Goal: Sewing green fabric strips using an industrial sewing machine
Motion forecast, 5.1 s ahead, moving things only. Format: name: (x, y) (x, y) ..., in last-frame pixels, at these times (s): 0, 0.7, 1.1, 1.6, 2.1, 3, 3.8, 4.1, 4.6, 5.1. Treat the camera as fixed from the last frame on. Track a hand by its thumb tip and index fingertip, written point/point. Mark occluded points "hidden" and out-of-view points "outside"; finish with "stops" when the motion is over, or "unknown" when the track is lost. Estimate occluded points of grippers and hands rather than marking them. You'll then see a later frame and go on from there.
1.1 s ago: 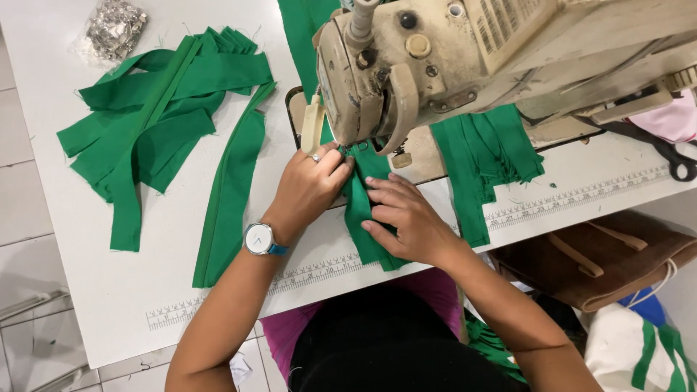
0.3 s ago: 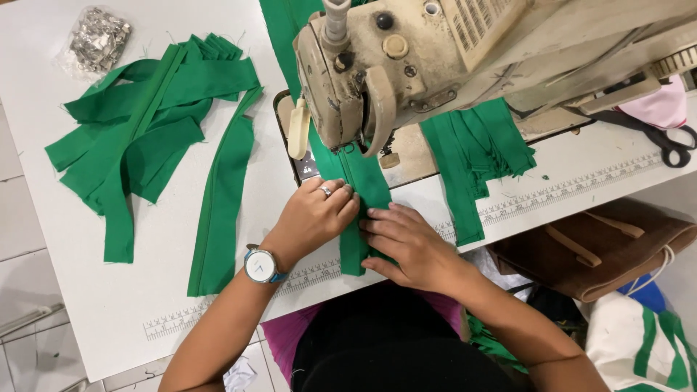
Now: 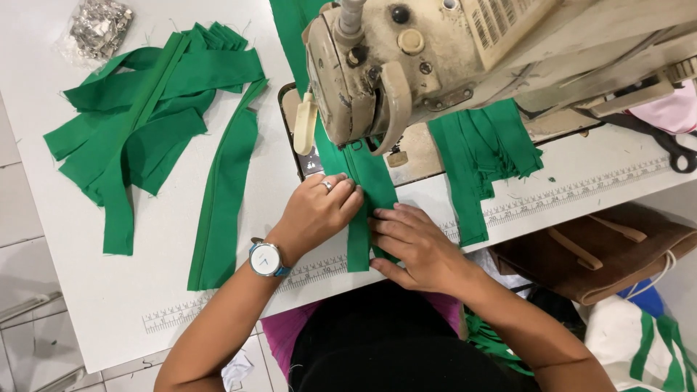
green fabric strip with zipper: (362, 180) (359, 172) (363, 171) (365, 172) (359, 166) (348, 157) (350, 159) (349, 154) (331, 146) (306, 82)
left hand: (359, 194)/(358, 191) (349, 167)/(344, 170) (352, 169)/(348, 168) (357, 187)/(364, 182) (357, 199)/(361, 194) (351, 170)/(352, 167) (358, 208)/(346, 194) (348, 197)/(343, 183) (339, 177)/(334, 157) (330, 152)/(324, 139)
right hand: (366, 263)/(373, 245) (364, 231)/(369, 218) (366, 212)/(382, 206) (376, 213)/(377, 214) (369, 241)/(371, 228) (360, 210)/(364, 202) (366, 210)/(363, 199) (363, 200)/(357, 187) (365, 177)/(351, 164) (364, 170)/(361, 151)

